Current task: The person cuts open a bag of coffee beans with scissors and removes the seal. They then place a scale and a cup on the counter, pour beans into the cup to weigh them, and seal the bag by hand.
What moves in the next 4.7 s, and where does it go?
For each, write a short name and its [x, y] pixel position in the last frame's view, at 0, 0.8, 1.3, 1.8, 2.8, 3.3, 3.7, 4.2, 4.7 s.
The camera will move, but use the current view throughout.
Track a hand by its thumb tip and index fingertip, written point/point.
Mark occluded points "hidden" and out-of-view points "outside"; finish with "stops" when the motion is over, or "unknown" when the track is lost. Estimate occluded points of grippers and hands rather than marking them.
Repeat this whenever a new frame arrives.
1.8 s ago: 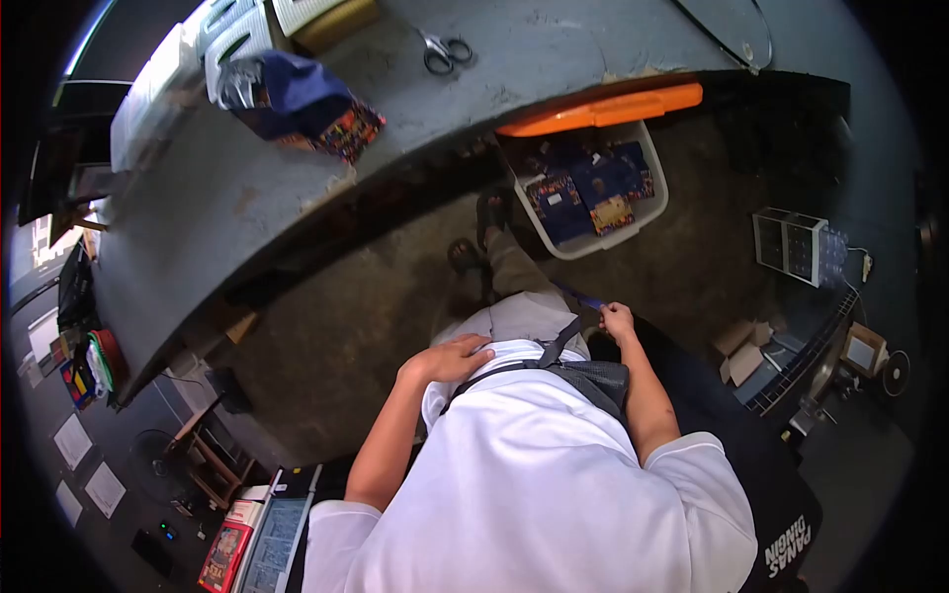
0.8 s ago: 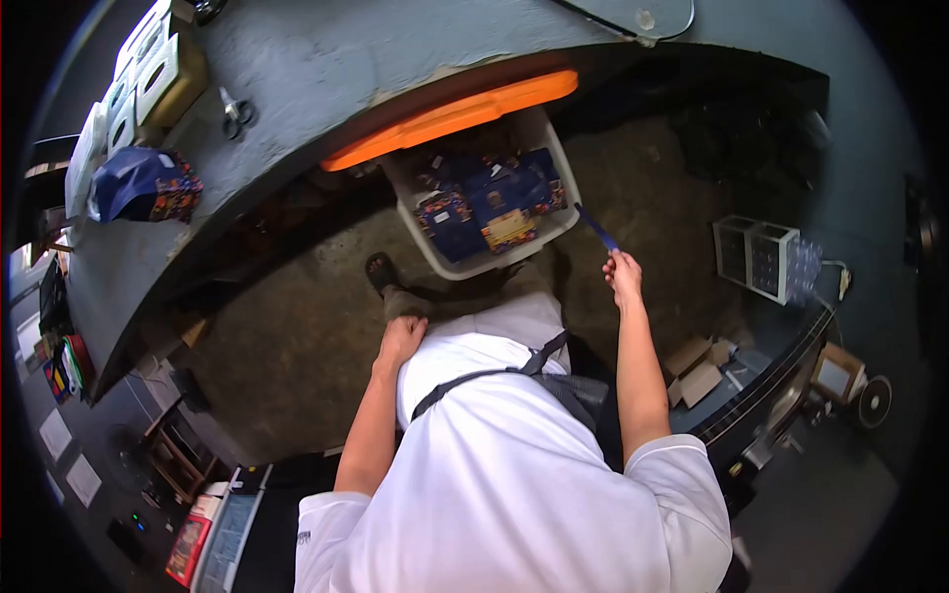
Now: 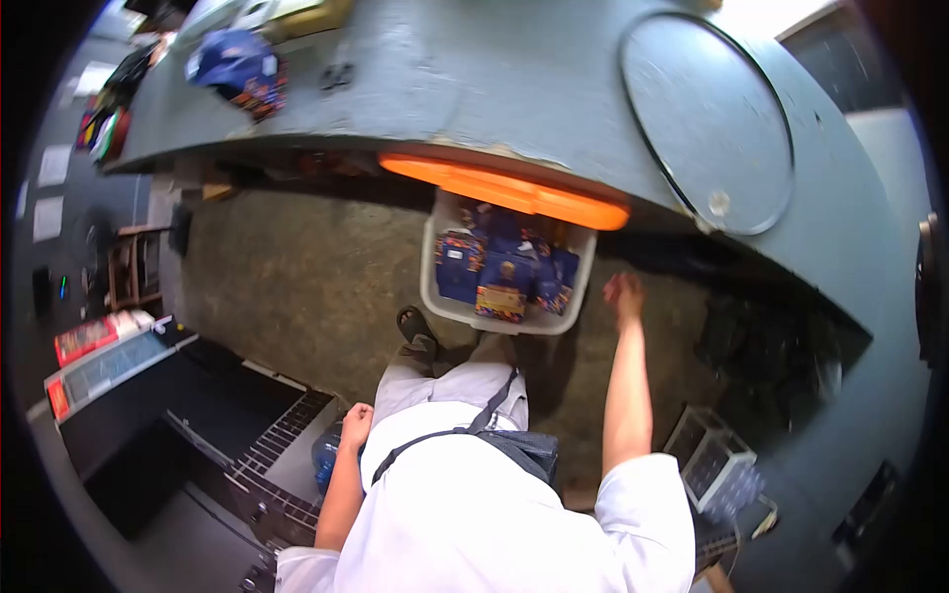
left hand: [370, 409]/[369, 410] [255, 341]/[258, 340] [206, 181]/[182, 142] [236, 95]/[204, 58] [214, 117]/[188, 82] [223, 224]/[231, 225] [289, 326]/[290, 323] [279, 309]/[285, 306] [298, 320]/[296, 320]
right hand: [621, 274]/[622, 272] [224, 221]/[226, 191] [161, 104]/[170, 68] [190, 88]/[194, 82] [157, 62]/[168, 53] [200, 193]/[211, 196] [365, 239]/[378, 239] [356, 211]/[361, 200] [331, 161]/[347, 137]

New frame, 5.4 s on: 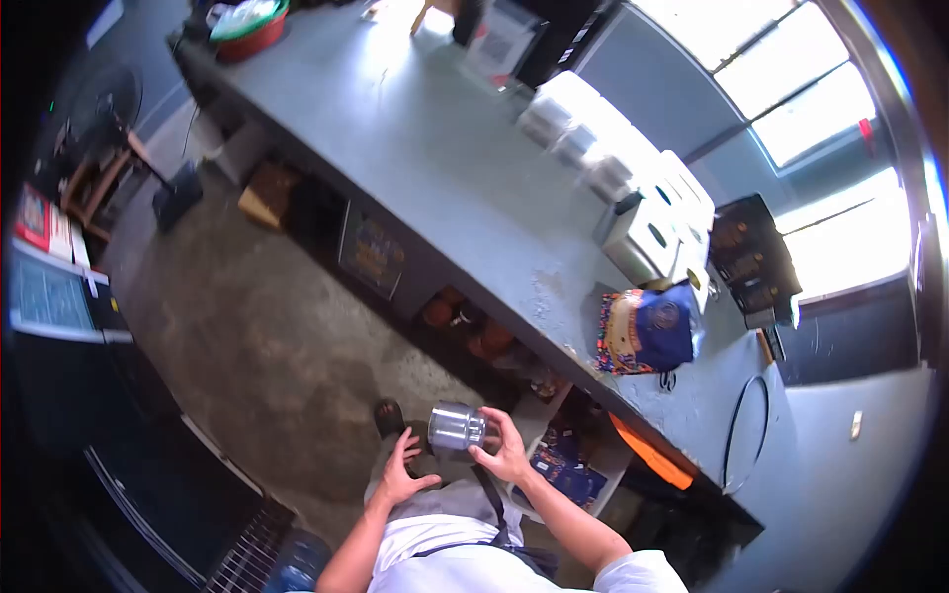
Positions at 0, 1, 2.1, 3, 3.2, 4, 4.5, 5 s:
clear plastic cup: [455, 427] [502, 236] [488, 236] stops
left hand: [440, 480]/[411, 431] [534, 261]/[524, 187] [320, 393]/[313, 405] [332, 413]/[328, 418] [329, 412]/[323, 416] [338, 412]/[332, 420] [337, 415]/[335, 418] [331, 415]/[332, 405]
right hand: [470, 449]/[484, 409] [535, 511]/[549, 508] outside outside outside outside outside outside

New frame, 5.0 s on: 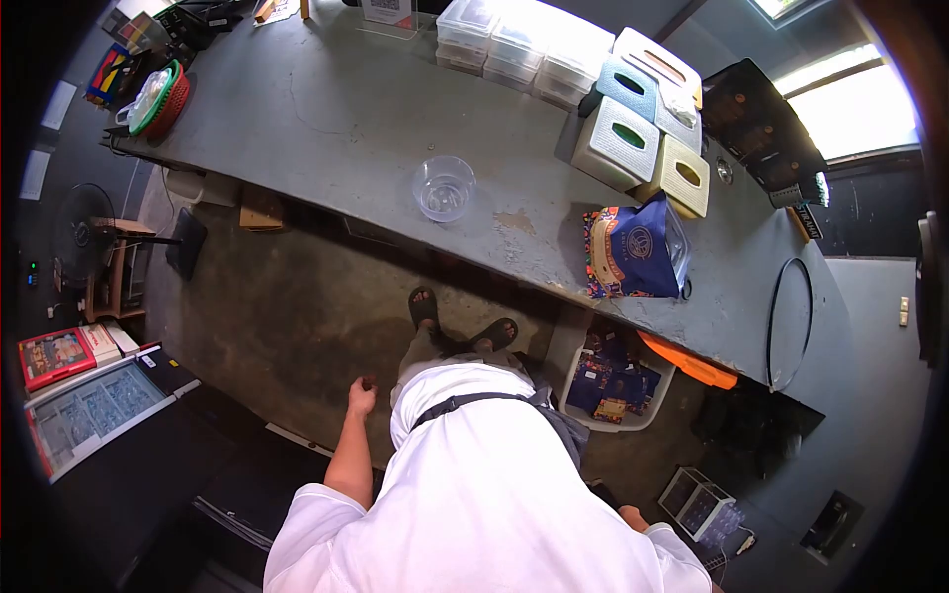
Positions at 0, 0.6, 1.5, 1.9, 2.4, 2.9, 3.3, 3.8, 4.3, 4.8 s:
clear plastic cup: [443, 188] [443, 188] [559, 210] stops
left hand: [374, 387]/[372, 378] [378, 422]/[374, 414] [580, 243]/[574, 178] [623, 246]/[659, 210] [627, 258]/[640, 255] [628, 273]/[619, 267] [631, 276]/[632, 266] [632, 253]/[629, 246] [638, 247]/[635, 248] [639, 249]/[638, 245]
right hand: [603, 518]/[612, 511] [612, 514]/[622, 505] [589, 538]/[600, 532] [583, 532]/[592, 527] unknown

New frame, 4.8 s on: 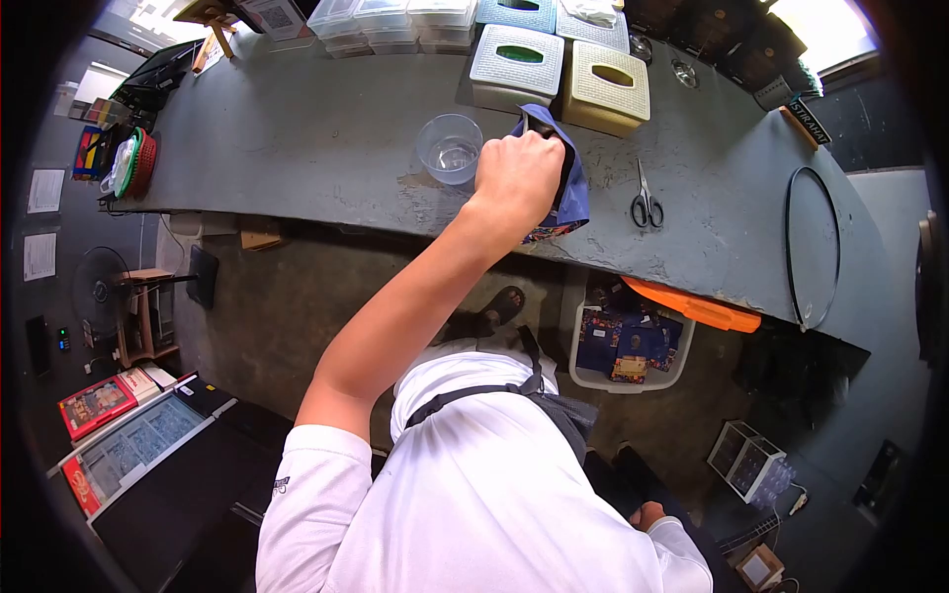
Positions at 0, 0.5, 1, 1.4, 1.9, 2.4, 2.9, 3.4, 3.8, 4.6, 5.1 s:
blue patterned coffee bean bag: [564, 178] [565, 179] [567, 187] [541, 177] stops
clear plastic cup: [449, 150] [449, 150] [449, 150] [449, 150] [449, 150] [449, 150] [367, 135] [349, 118] stops
black digital scale: hidden hidden [633, 485] [588, 368] [276, 237] [342, 172] [351, 165] [368, 165] [369, 160] stops
left hand: [536, 169]/[537, 166] [529, 175]/[532, 171] [549, 170]/[550, 164] [476, 254]/[473, 209] [299, 241]/[305, 222] [357, 164]/[350, 159] [357, 187]/[345, 172] [369, 223]/[331, 159] [377, 217]/[337, 160] unknown
right hand: [621, 529]/[632, 524] [629, 496]/[647, 500] [640, 508]/[651, 493] [604, 395]/[611, 366] [338, 208]/[367, 180] [405, 163]/[471, 124] [350, 165]/[389, 93] [394, 230]/[419, 175] [401, 209]/[416, 159] stops

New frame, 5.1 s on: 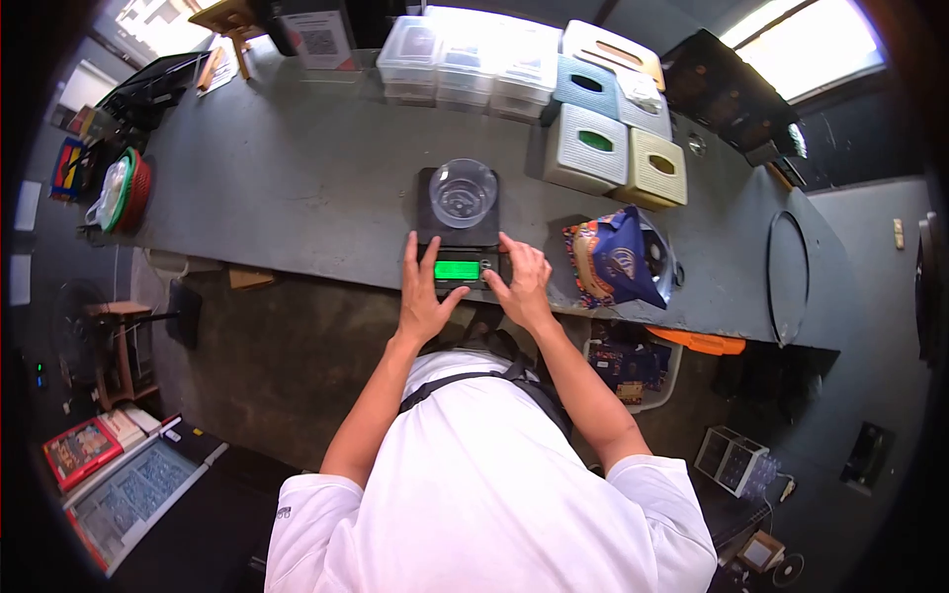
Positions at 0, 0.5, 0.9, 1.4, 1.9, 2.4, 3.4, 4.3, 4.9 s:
blue patterned coffee bean bag: [614, 259] [614, 259] [625, 256] [612, 250] [619, 251] [614, 256] [606, 255] [582, 244] [582, 230]
left hand: [465, 288]/[435, 238] [500, 295]/[481, 248] [620, 304]/[623, 218] [620, 294]/[607, 217] [624, 296]/[638, 219] [612, 290]/[615, 258] [607, 285]/[595, 202] [565, 266]/[555, 220] [565, 250]/[571, 230]
right hand: [489, 276]/[503, 235] [641, 295]/[661, 266] [639, 275]/[650, 268] [677, 275]/[677, 256] [625, 297]/[638, 206] [615, 314]/[631, 217] [608, 294]/[626, 218] [568, 258]/[574, 186] [557, 239]/[551, 164]

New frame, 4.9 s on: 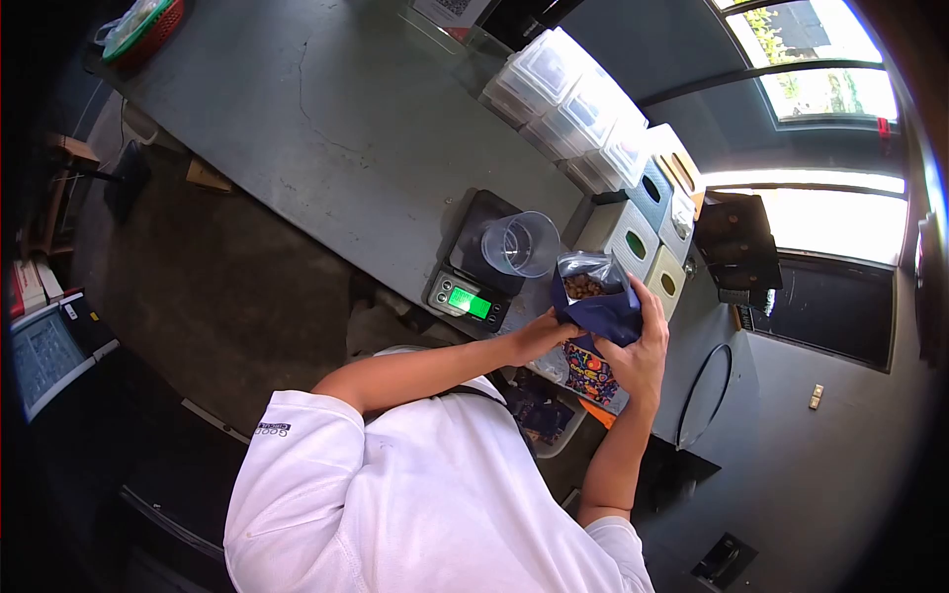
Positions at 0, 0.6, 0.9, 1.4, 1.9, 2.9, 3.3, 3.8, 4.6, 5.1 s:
blue patterned coffee bean bag: [596, 319] [597, 319] [597, 318] [598, 316] [602, 316] [617, 315] [613, 334] [595, 346] [591, 364] [608, 310]
left hand: [584, 334]/[586, 313] [580, 328]/[589, 317] [583, 325]/[596, 316] [588, 328]/[601, 318] [592, 325]/[609, 318] [603, 342]/[593, 266] [479, 341]/[498, 331] [482, 312]/[482, 309] [547, 384]/[571, 309] [578, 354]/[592, 297]
right hand: [602, 337]/[630, 276] [602, 333]/[627, 270] [602, 333]/[627, 268] [604, 333]/[630, 267] [606, 331]/[633, 267] [607, 337]/[658, 304] [607, 349]/[657, 347] [588, 363]/[637, 354] [586, 372]/[641, 339] [618, 326]/[658, 270]

